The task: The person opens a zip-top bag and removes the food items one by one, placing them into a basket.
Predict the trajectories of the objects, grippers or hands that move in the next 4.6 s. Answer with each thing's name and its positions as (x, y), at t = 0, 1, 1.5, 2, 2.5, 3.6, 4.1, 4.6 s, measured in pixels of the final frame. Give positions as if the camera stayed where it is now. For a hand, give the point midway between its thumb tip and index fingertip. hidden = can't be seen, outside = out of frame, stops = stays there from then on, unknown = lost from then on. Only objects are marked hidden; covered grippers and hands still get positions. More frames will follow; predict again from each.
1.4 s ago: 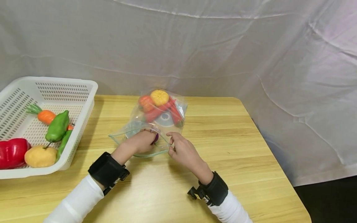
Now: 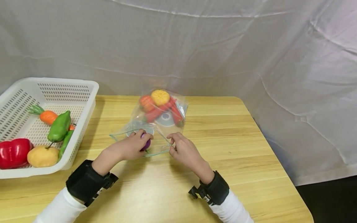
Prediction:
purple eggplant: (145, 142) (138, 144) (131, 144) (123, 143) (113, 141) (87, 132) (59, 130) (53, 132)
left hand: (147, 146) (141, 147) (136, 147) (129, 145) (120, 142) (94, 132) (68, 129) (62, 130)

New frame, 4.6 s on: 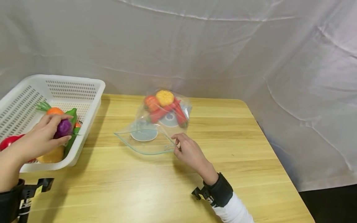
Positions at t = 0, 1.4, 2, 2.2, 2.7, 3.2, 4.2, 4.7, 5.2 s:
purple eggplant: (62, 129) (62, 136) stops
left hand: (69, 127) (64, 127) (84, 127) (96, 128) (119, 133) (134, 143) (152, 144) (155, 139) (157, 135)

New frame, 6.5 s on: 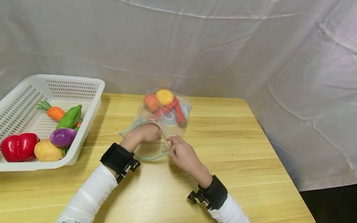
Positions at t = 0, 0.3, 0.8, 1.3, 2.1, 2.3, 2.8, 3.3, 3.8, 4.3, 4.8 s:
long red chili pepper: (164, 110) (164, 110) (164, 110) (164, 110) (164, 110) (164, 110) (164, 110) (166, 111) (166, 112) (165, 118) (164, 123)
left hand: (156, 136) (159, 132) (161, 128) (161, 122) unknown

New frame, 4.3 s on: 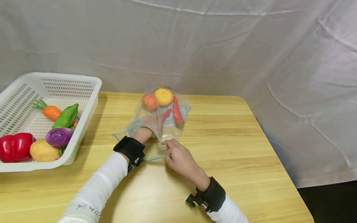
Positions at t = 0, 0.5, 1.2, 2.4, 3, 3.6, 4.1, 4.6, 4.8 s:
long red chili pepper: (164, 116) (163, 122) (157, 127) (150, 136) (147, 138) (142, 142) (136, 142) (131, 142) (129, 141)
left hand: (163, 120) (160, 121) (156, 131) (146, 145) (142, 146) (137, 148) (131, 149) (126, 149) (125, 149)

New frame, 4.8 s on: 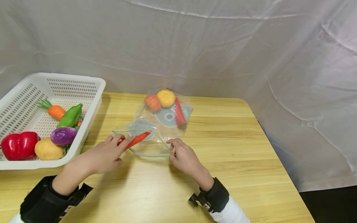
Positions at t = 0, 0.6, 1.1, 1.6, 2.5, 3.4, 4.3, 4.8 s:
long red chili pepper: (132, 141) (126, 142) (120, 143) (115, 143) (102, 136) (77, 125) (68, 115) (82, 118)
green pepper: (70, 116) (70, 116) (70, 116) (70, 116) (70, 116) (70, 116) (70, 116) (48, 114)
left hand: (127, 149) (121, 149) (114, 150) (108, 150) (96, 143) (73, 129) (55, 117) (58, 113)

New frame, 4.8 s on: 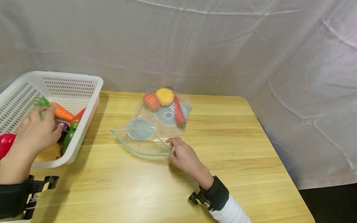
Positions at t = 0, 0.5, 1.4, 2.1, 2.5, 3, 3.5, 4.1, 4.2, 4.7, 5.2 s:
green pepper: (43, 115) (38, 121) stops
left hand: (54, 113) (80, 118) (119, 131) (133, 141) (141, 143) (147, 140) (154, 135) (155, 130) (154, 130) (154, 125) (155, 120)

